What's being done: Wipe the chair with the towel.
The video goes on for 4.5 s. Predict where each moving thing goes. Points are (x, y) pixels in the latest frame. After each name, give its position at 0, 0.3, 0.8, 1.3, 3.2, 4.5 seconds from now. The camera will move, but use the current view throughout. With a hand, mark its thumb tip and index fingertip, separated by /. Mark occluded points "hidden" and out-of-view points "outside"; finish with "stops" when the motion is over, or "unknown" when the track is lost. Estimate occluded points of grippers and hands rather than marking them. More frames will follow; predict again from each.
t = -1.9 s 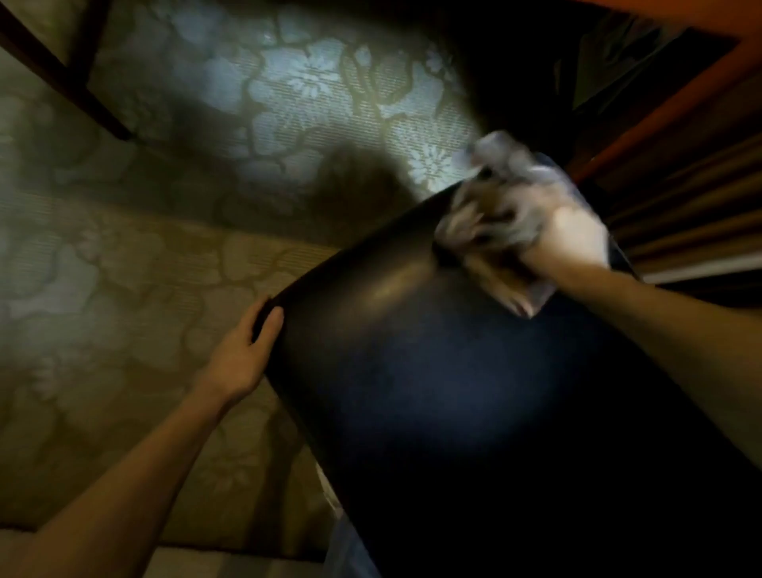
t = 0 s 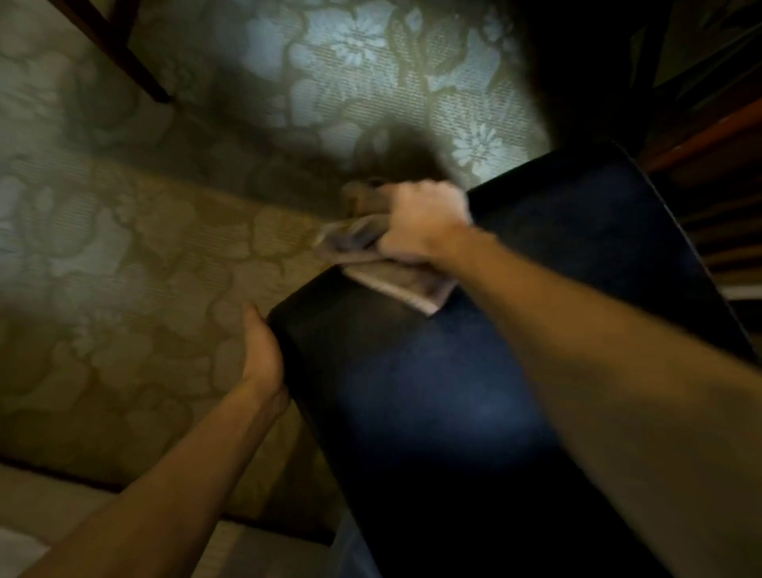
brown towel: (383, 253) (285, 352) (633, 504) hidden hidden hidden
black leather office chair: (488, 405) (488, 405) (488, 405) (488, 405) outside hidden
left hand: (252, 302)/(306, 306) (207, 323)/(280, 318) (264, 553)/(343, 488) unknown
right hand: (373, 240)/(381, 206) (276, 418)/(280, 341) (678, 575)/(627, 446) unknown

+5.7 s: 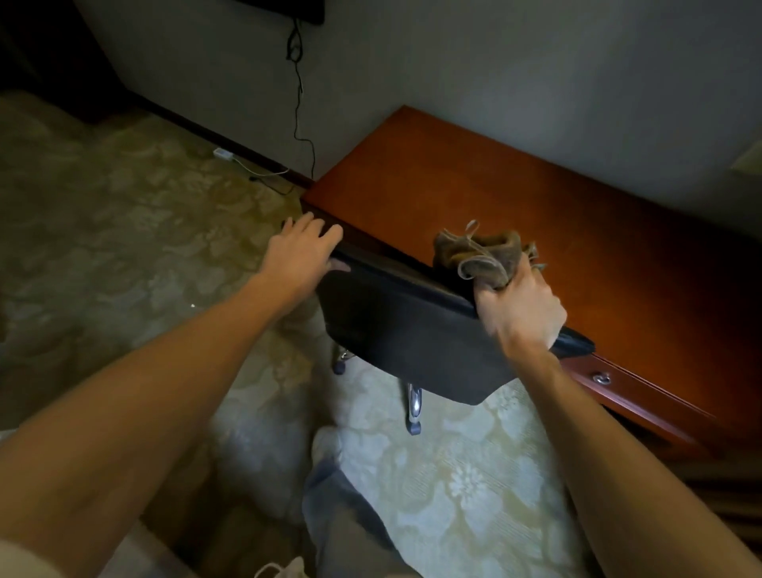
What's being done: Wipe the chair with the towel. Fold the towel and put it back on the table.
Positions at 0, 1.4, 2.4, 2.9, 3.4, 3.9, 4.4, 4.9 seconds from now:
brown towel: (482, 256) (230, 60) (303, 23) (333, 4) (399, 23) (439, 19) (467, 8) outside
black leather office chair: (411, 334) (381, 198) stops
left hand: (346, 265)/(331, 240) (219, 56)/(239, 55) (312, 2)/(320, 8) outside outside outside outside outside
right hand: (484, 270)/(507, 268) (217, 29)/(260, 49) (325, 14)/(342, 6) outside (401, 29)/(415, 28) outside/(477, 5) outside outside

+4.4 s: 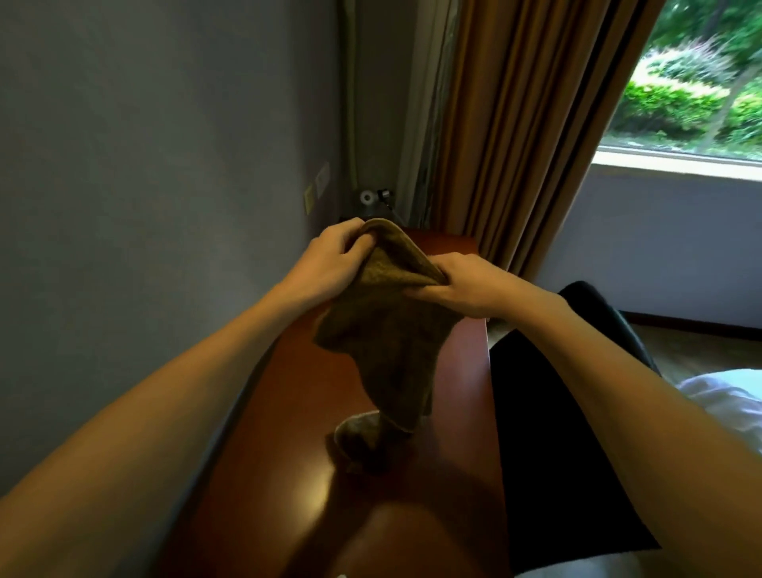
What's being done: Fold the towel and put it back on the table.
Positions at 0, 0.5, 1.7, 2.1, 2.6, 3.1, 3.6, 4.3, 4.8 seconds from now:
brown towel: (387, 334) (355, 340) (396, 350) (378, 353) (360, 386) (361, 371) (352, 335) (349, 358) (362, 318)
left hand: (376, 231)/(382, 246) (414, 230)/(407, 246) (388, 278)/(416, 290) (388, 280)/(382, 249) (338, 332)/(317, 348) (315, 286)/(311, 285) (301, 270)/(297, 261) (288, 283)/(283, 286) (281, 258)/(270, 271)
right hand: (401, 291)/(410, 288) (376, 293)/(380, 297) (449, 327)/(465, 316) (406, 321)/(366, 339) (419, 342)/(420, 345) (432, 321)/(442, 332) (430, 303)/(451, 279) (418, 317)/(416, 297) (445, 266)/(439, 267)

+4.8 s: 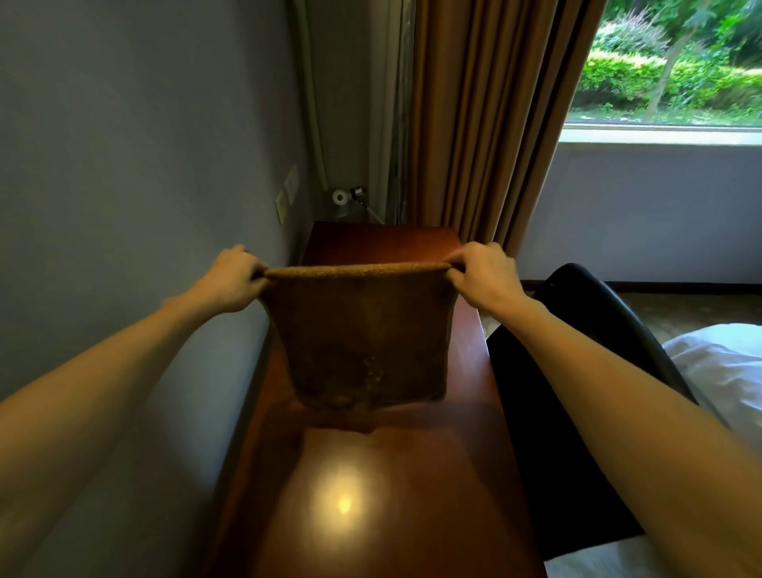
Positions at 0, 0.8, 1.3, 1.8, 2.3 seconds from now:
brown towel: (363, 334) (373, 492) (374, 507) (374, 510) (324, 547)
left hand: (267, 279)/(258, 295) (274, 538)/(276, 524) (300, 483)/(277, 488) (305, 519)/(285, 530) (243, 562)/(227, 561)
right hand: (445, 269)/(438, 269) (476, 526)/(472, 517) (444, 464)/(450, 445) (440, 510)/(463, 489) (404, 557)/(414, 513)

